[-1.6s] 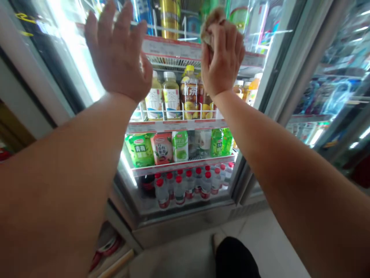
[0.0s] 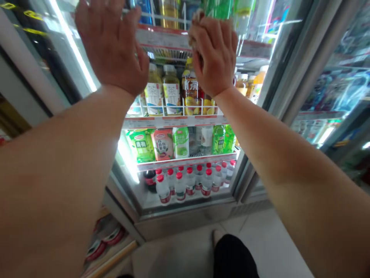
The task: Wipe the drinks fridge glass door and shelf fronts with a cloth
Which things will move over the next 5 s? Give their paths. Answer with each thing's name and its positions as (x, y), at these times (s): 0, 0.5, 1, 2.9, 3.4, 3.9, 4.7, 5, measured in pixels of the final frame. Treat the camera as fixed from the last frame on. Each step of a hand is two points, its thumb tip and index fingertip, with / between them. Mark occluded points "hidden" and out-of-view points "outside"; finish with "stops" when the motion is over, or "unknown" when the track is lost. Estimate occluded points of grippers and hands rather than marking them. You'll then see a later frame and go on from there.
beige patterned cleaning cloth: (200, 25) (211, 12) (194, 28) (206, 37) (192, 41) (202, 33) (206, 28) (205, 31)
left hand: (145, 44)/(141, 8) (145, 44)/(141, 8) (145, 44)/(141, 7) (144, 47)/(132, 7) (141, 46)/(132, 4) (138, 47)/(133, 4) (139, 48)/(140, 5) (139, 51)/(140, 6)
right hand: (201, 44)/(191, 25) (209, 32)/(194, 16) (197, 47)/(185, 29) (210, 44)/(206, 17) (195, 48)/(184, 26) (206, 43)/(199, 21) (204, 45)/(200, 20) (204, 53)/(199, 23)

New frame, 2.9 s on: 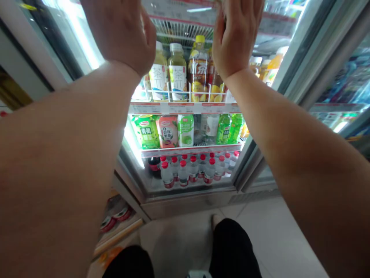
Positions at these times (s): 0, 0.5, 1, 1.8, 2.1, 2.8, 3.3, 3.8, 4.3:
beige patterned cleaning cloth: (221, 6) (206, 10) (218, 0) outside outside (229, 1) (216, 5) outside (167, 0)
left hand: (151, 16)/outside (148, 15)/outside (143, 17)/outside (145, 18)/outside (145, 22)/outside (144, 23)/outside (145, 19)/outside (157, 20)/outside (165, 30)/outside
right hand: (226, 15)/outside (209, 19)/outside (222, 13)/outside (220, 15)/outside (218, 27)/outside (225, 23)/outside (218, 31)/outside (215, 17)/outside outside

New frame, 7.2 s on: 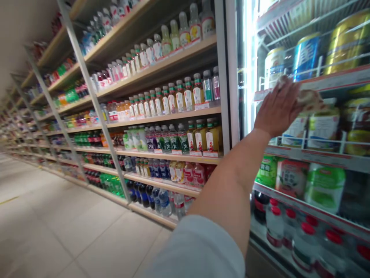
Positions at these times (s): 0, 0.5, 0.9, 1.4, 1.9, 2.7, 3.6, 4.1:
beige patterned cleaning cloth: (302, 99) (321, 110) (314, 116) (288, 89) (275, 91) (292, 98) (275, 95) (292, 102)
left hand: (298, 105)/(295, 87) (313, 111)/(319, 91) (300, 121)/(313, 103) (291, 100)/(296, 75) (292, 101)/(278, 80) (295, 107)/(292, 87) (282, 106)/(281, 83) (293, 111)/(291, 89)

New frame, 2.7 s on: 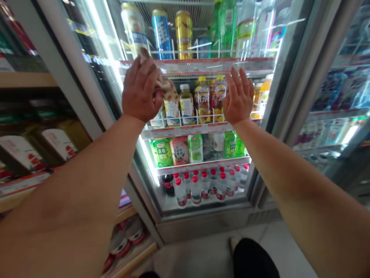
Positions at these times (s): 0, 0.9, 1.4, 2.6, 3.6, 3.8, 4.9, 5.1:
beige patterned cleaning cloth: (158, 80) (142, 72) (160, 85) (190, 73) (203, 76) (193, 66) (182, 64) (200, 84)
left hand: (163, 90)/(156, 68) (152, 88)/(144, 59) (163, 95)/(156, 70) (191, 85)/(190, 57) (202, 87)/(205, 61) (196, 86)/(200, 54) (192, 81)/(193, 54) (198, 95)/(207, 78)

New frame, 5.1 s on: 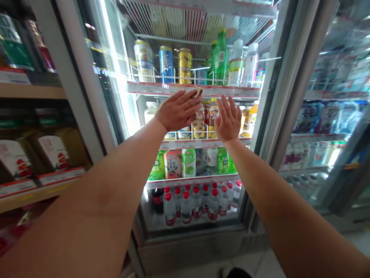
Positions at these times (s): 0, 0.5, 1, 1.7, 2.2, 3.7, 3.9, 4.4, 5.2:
beige patterned cleaning cloth: (195, 107) (182, 90) (183, 92) (176, 97) (216, 57) (204, 94) (192, 104) (206, 98) (205, 105)
left hand: (193, 115)/(201, 102) (188, 104)/(189, 82) (184, 101)/(184, 80) (177, 99)/(180, 82) (181, 100)/(179, 82) (170, 106)/(167, 83) stops
right hand: (219, 117)/(216, 99) (219, 117)/(217, 99) (220, 116)/(217, 100) (179, 107)/(171, 96) (213, 72)/(206, 53) (203, 101)/(199, 83) (195, 111)/(184, 95) (204, 107)/(201, 89) (199, 117)/(196, 98)

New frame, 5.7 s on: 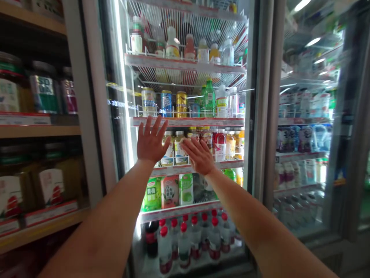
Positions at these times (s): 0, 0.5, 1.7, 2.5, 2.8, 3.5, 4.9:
beige patterned cleaning cloth: (188, 146) (202, 140) (193, 111) (181, 115) (179, 117) (189, 117) (181, 122)
left hand: (170, 137)/(169, 120) (170, 137)/(169, 121) (169, 137)/(168, 121) (169, 137)/(168, 121) (169, 137)/(169, 121) (170, 138)/(167, 123) (168, 119)/(163, 100)
right hand: (191, 152)/(183, 141) (199, 149)/(196, 135) (194, 119)/(189, 106) (184, 122)/(178, 109) (183, 125)/(176, 113) (188, 122)/(185, 111) (184, 129)/(176, 118)

